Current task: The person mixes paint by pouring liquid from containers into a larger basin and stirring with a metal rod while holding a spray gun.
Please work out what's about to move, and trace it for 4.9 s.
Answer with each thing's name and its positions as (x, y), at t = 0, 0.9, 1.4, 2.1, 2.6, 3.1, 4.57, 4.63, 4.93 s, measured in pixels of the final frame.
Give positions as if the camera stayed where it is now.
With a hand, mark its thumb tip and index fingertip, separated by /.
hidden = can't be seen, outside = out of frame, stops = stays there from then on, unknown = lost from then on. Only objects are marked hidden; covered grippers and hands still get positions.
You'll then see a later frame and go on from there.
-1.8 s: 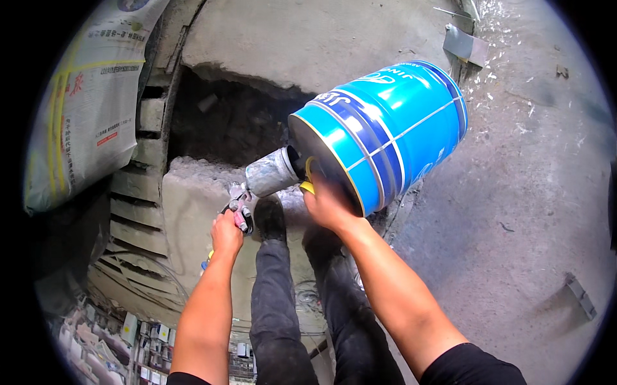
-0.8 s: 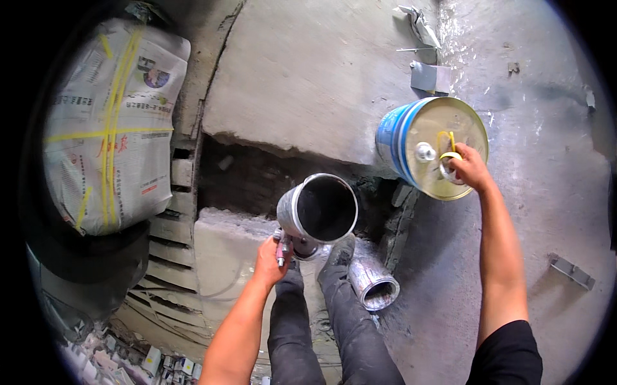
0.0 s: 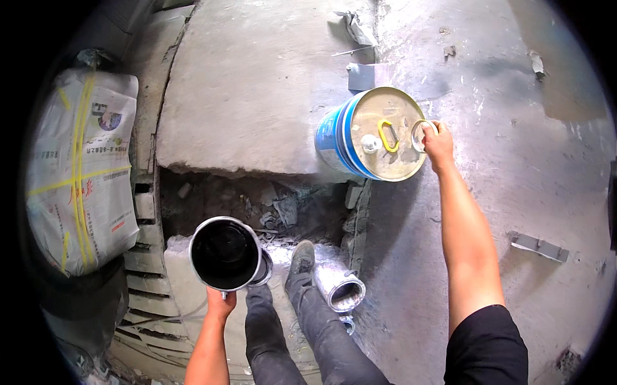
spray gun with metal cup: (226, 264) (223, 271) (225, 273) (219, 276) hidden hidden outside outside outside
round black cup lid: (262, 269) (259, 282) (262, 280) (255, 285) hidden hidden outside outside outside
yellow masking tape roll: (423, 136) (408, 140) (408, 140) (402, 145) hidden hidden hidden hidden hidden
small red cap: hidden (413, 164) (381, 142) (378, 149) stops
left hand: (233, 282)/(233, 272) (235, 289)/(233, 284) (237, 293)/(233, 283) (228, 298)/(227, 292) (226, 296)/(218, 289) (264, 311)/(250, 288) outside outside outside
right hand: (422, 126)/(424, 126) (411, 157)/(409, 152) (381, 139)/(383, 134) (399, 164)/(401, 160) unknown

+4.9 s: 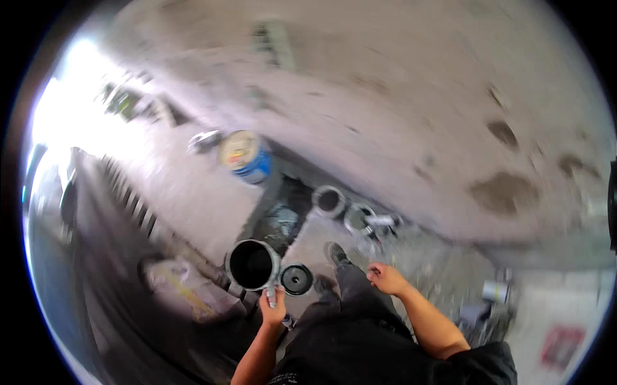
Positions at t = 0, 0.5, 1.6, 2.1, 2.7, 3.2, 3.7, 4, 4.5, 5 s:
spray gun with metal cup: (258, 271) (351, 265) (505, 329) (487, 365) outside outside outside (447, 383) (456, 367) (458, 356)
round black cup lid: (296, 280) (366, 298) (481, 346) (463, 374) outside outside outside outside (445, 375) (445, 367)
wooden-handled paintbrush: hidden hidden outside outside outside outside outside outside outside (499, 381)
left hand: (280, 289)/(278, 289) (354, 292)/(348, 297) (487, 342)/(483, 339) (469, 372)/(466, 371) outside outside outside outside/(437, 383) (441, 374)/(444, 371) (438, 367)/(440, 364)
right hand: (367, 275)/(368, 270) (408, 355)/(409, 351) outside outside outside outside outside outside outside (496, 383)/(498, 379)

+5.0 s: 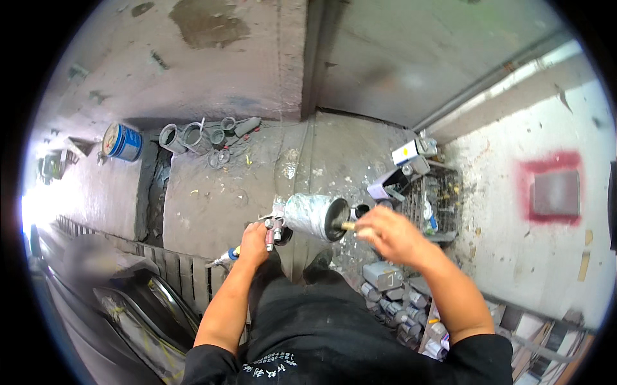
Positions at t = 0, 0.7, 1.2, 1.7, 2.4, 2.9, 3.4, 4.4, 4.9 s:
spray gun with metal cup: (301, 217) (200, 173) (156, 170) (131, 169) (124, 160) (124, 167) (138, 174) (149, 163) (149, 162)
round black cup lid: (282, 236) (193, 194) (155, 190) (132, 185) (125, 177) (123, 184) (135, 189) (144, 177) (145, 175)
wooden-handled paintbrush: (351, 226) (174, 147) (127, 135) (101, 129) (92, 123) (91, 149) (111, 150) (130, 130) (129, 138)
left hand: (267, 236)/(267, 231) (182, 196)/(181, 194) (149, 198)/(147, 195) (129, 192)/(127, 190) (121, 183)/(119, 184) (121, 189)/(119, 191) (132, 194)/(130, 194) (141, 183)/(140, 179) (141, 180)/(141, 177)
right hand: (358, 238)/(357, 226) (176, 152)/(179, 144) (129, 140)/(131, 135) (98, 117)/(102, 120) (88, 119)/(92, 119) (90, 143)/(91, 144) (111, 145)/(113, 145) (128, 128)/(129, 126) (129, 132)/(130, 133)

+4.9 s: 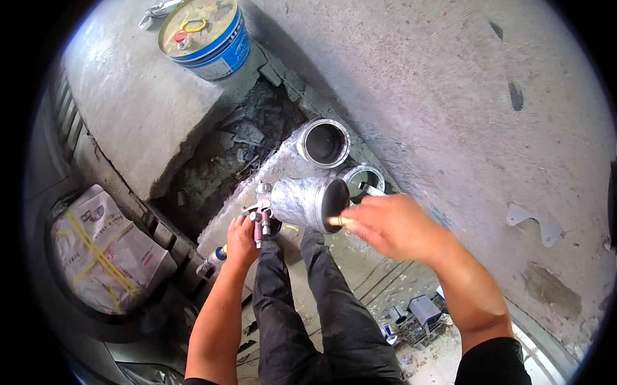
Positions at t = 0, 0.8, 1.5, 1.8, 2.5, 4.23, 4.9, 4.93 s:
spray gun with metal cup: (291, 204) (277, 196) (272, 180) (265, 176) (261, 175) (279, 183) (278, 189) (278, 189)
round black cup lid: (271, 227) (262, 226) (259, 219) (263, 227) (271, 236) (290, 257) (284, 269) (284, 270)
wooden-handled paintbrush: (339, 221) (335, 190) (352, 182) (370, 143) (386, 165) (383, 155) (372, 157) (371, 154)
left hand: (255, 229)/(256, 219) (248, 228)/(246, 220) (245, 224)/(240, 218) (248, 223)/(242, 222) (253, 227)/(248, 234) (269, 240)/(267, 245) (265, 247)/(270, 239) (265, 248)/(270, 238)
right hand: (358, 221)/(353, 210) (354, 205)/(351, 192) (379, 188)/(372, 184) (401, 154)/(389, 155) (403, 174)/(400, 173) (391, 160)/(393, 154) (398, 153)/(397, 150) (396, 153)/(394, 150)

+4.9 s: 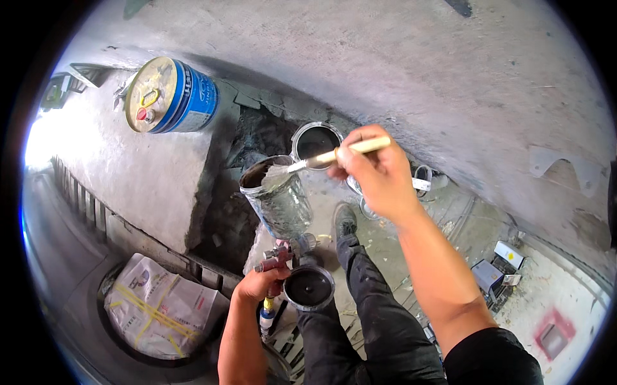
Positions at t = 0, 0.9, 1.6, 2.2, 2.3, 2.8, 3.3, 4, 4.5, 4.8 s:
spray gun with metal cup: (281, 212) (271, 220) (289, 205) (283, 199) (284, 199) (283, 199) (280, 210) (280, 215) (308, 224) (318, 247)
round black cup lid: (309, 287) (299, 297) (312, 274) (309, 258) (309, 257) (312, 264) (309, 287) (307, 293) (305, 263) (303, 257)
wooden-handled paintbrush: (326, 158) (328, 133) (373, 141) (332, 200) (296, 207) (351, 167) (335, 157) (367, 130) (389, 143) (358, 181)
left hand: (284, 272)/(290, 260) (275, 278)/(279, 277) (289, 264)/(287, 269) (290, 258)/(287, 259) (291, 257)/(288, 258) (290, 261)/(289, 265) (284, 271)/(286, 271) (283, 276)/(287, 266) (292, 269)/(286, 261) (294, 274)/(286, 258)
right hand: (353, 146)/(352, 142) (353, 114)/(352, 114) (391, 134)/(395, 131) (329, 215)/(338, 202) (302, 219)/(310, 206) (358, 170)/(365, 160) (357, 145)/(359, 143) (388, 120)/(389, 119) (405, 151)/(400, 142) (371, 220)/(370, 211)

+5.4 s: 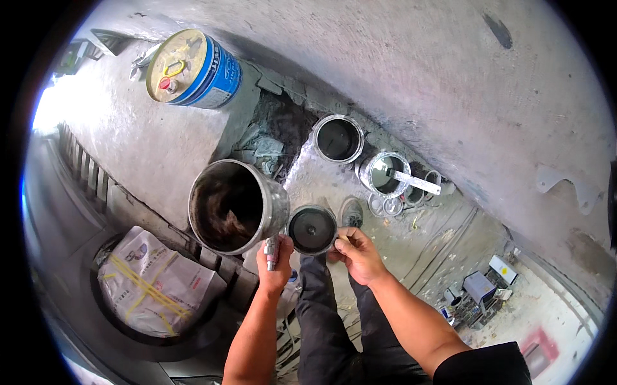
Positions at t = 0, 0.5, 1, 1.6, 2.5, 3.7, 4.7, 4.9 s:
spray gun with metal cup: (249, 214) (239, 184) (241, 163) (244, 210) (264, 222) (235, 189) (247, 178) (244, 179)
round black cup lid: (312, 230) (328, 215) (343, 220) (319, 176) (305, 173) (291, 202) (299, 202) (300, 205)
wooden-handled paintbrush: (330, 219) (353, 211) (366, 217) (347, 168) (334, 161) (329, 190) (303, 209) (332, 197)
left hand: (288, 240)/(286, 244) (273, 219)/(263, 214) (268, 196)/(262, 196) (275, 247)/(271, 236) (267, 272)/(264, 261) (276, 220)/(274, 224) (283, 216)/(282, 221) (283, 217)/(280, 221)
right hand: (340, 241)/(337, 235) (345, 222)/(351, 216) (356, 226)/(361, 221) (336, 185)/(342, 177) (322, 183)/(330, 172) (319, 207)/(325, 191) (304, 211)/(306, 207) (331, 200)/(330, 197)

